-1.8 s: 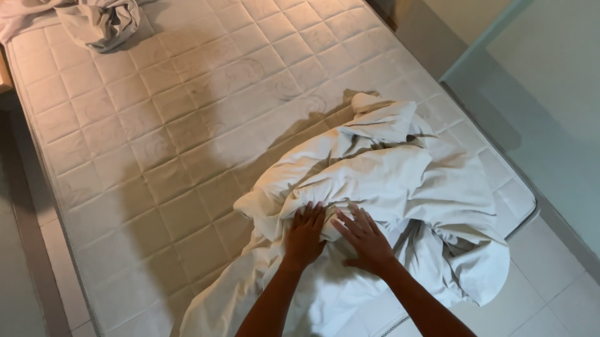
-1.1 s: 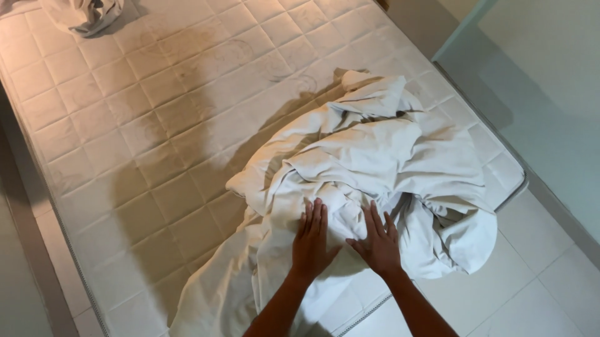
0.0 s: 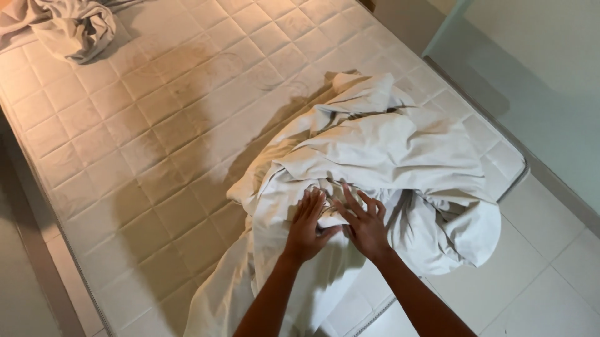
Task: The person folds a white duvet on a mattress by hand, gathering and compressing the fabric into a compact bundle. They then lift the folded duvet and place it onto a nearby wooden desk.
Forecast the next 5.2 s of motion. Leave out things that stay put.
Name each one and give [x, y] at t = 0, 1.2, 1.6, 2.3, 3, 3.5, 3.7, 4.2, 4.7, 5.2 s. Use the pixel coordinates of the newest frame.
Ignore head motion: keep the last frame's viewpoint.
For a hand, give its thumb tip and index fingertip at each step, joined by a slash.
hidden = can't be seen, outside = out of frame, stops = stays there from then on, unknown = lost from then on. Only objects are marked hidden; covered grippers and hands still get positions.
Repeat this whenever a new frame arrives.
white duvet: [354, 189] [350, 197] [351, 193] [351, 192] [352, 186] [349, 189] [350, 187] [346, 190] [346, 189] [346, 221]
left hand: [339, 229]/[322, 194] [327, 232]/[302, 182] [325, 229]/[302, 182] [321, 238]/[306, 185] [330, 234]/[307, 181] [335, 222]/[318, 182] [332, 224]/[320, 184] [327, 221]/[322, 195] [320, 217]/[320, 195] [310, 262]/[312, 238]
right hand: [345, 225]/[334, 200] [329, 233]/[322, 187] [331, 232]/[320, 182] [325, 226]/[316, 184] [335, 221]/[325, 180] [331, 224]/[326, 185] [343, 239]/[339, 184] [336, 233]/[343, 194] [343, 222]/[341, 204] [352, 271]/[341, 245]

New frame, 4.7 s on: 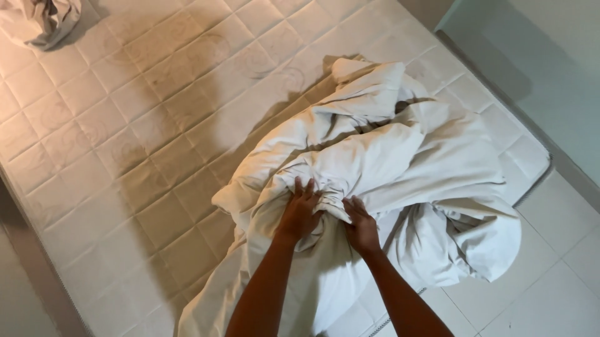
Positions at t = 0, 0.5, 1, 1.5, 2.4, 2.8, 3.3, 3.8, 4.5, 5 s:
white duvet: [349, 185] [347, 223] [373, 280] [388, 290] [401, 270] [420, 238] [424, 205] [419, 192] [422, 199] [464, 248]
left hand: [320, 215]/[321, 192] [309, 265]/[311, 240] [327, 331]/[328, 302] outside/[311, 322] [426, 336]/[413, 294] [425, 289]/[407, 240] [418, 236]/[396, 194] [405, 222]/[390, 185] [407, 233]/[404, 205] [434, 276]/[444, 245]
right hand: [345, 219]/[343, 201] [352, 274]/[341, 248] [378, 330]/[367, 310] outside/[350, 331] outside/[448, 300] [424, 284]/[436, 241] [419, 235]/[407, 191] [415, 216]/[403, 186] [428, 227]/[414, 204] [475, 274]/[465, 246]

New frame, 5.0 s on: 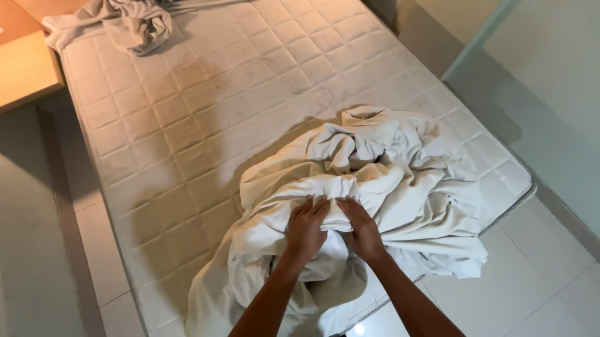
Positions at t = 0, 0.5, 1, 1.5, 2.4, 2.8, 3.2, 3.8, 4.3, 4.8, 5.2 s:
white duvet: [342, 206] [307, 249] [286, 263] [298, 234] [307, 216] [311, 221] [314, 215] [317, 216] [300, 228] [241, 265] [234, 273]
left hand: [321, 230]/[328, 203] [257, 281]/[262, 249] [222, 316]/[226, 283] [230, 305]/[231, 270] [273, 312]/[261, 262] [260, 284]/[267, 260] [271, 293]/[267, 256] [264, 289]/[269, 265] [257, 311]/[265, 283] [171, 324]/[178, 294] [150, 336]/[149, 304]
right hand: [350, 228]/[338, 201] [302, 279]/[273, 249] [258, 311]/[234, 284] [258, 305]/[240, 272] [285, 296]/[275, 258] [278, 298]/[277, 257] [291, 293]/[283, 257] [282, 303]/[282, 262] [301, 307]/[293, 265] [240, 302]/[219, 276] [209, 319]/[187, 288]

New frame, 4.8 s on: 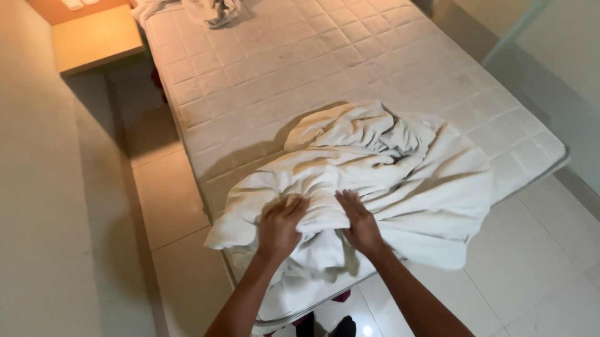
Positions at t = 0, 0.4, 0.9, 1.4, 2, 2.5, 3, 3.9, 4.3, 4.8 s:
white duvet: [356, 187] [343, 197] [342, 193] [347, 192] [349, 192] [349, 185] [345, 189] [347, 186] [348, 188] [354, 191]
left hand: [293, 225]/[306, 199] [267, 236]/[272, 209] [283, 248]/[286, 217] [297, 234]/[298, 207] [329, 216]/[329, 194] [333, 209]/[328, 177] [332, 211]/[320, 174] [332, 212]/[332, 183] [326, 222]/[325, 190] [325, 228]/[326, 185]
right hand: [343, 222]/[337, 193] [312, 234]/[303, 202] [310, 247]/[306, 212] [307, 236]/[312, 203] [337, 220]/[340, 203] [342, 183]/[348, 161] [330, 179]/[333, 154] [338, 207]/[334, 192] [332, 205]/[332, 191] [350, 198]/[344, 181]

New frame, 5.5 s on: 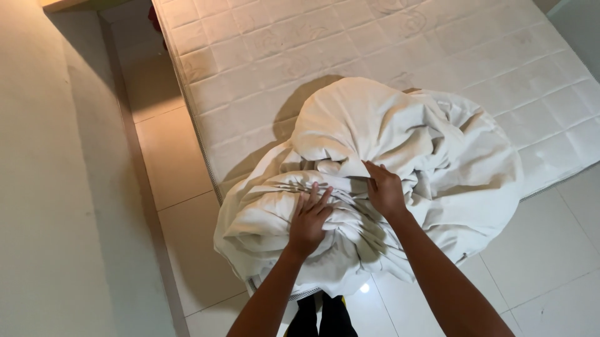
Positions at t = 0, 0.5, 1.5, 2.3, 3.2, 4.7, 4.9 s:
white duvet: [367, 185] [367, 183] [360, 182] [361, 175] [359, 183] [362, 180] [361, 176]
left hand: [322, 219]/[334, 208] [322, 226]/[332, 216] [313, 213]/[323, 194] [319, 218]/[322, 189] [306, 209]/[319, 200] [309, 208]/[321, 189] [312, 203]/[319, 191]
right hand: [371, 177]/[362, 160] [349, 201]/[347, 182] [322, 230]/[341, 183] [333, 218]/[328, 187] [325, 227]/[327, 194] [326, 213]/[327, 187] [320, 220]/[328, 187]

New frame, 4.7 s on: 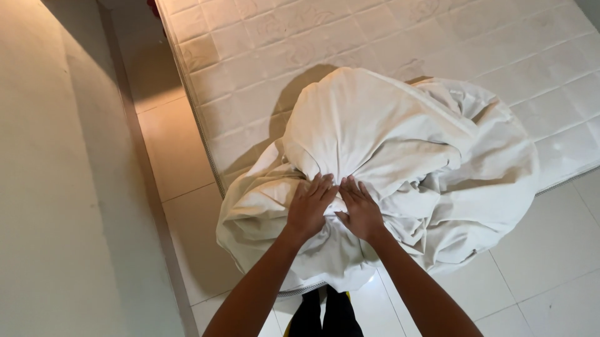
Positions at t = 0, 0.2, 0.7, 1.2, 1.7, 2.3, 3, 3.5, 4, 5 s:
white duvet: [377, 178] [376, 174] [375, 173] [378, 171] [384, 169] [375, 183] [374, 250] [371, 313] outside outside
left hand: [321, 207]/[334, 187] [325, 201]/[332, 189] [326, 211]/[330, 179] [325, 198]/[336, 186] [328, 199]/[338, 185] [336, 213]/[350, 191] [371, 266]/[391, 243] [391, 319]/[424, 304] outside unknown
right hand: [338, 212]/[340, 185] [333, 218]/[341, 185] [334, 221]/[345, 185] [346, 211]/[347, 180] [353, 206]/[350, 182] [369, 214]/[367, 190] [417, 274]/[418, 244] outside/[450, 315] outside outside

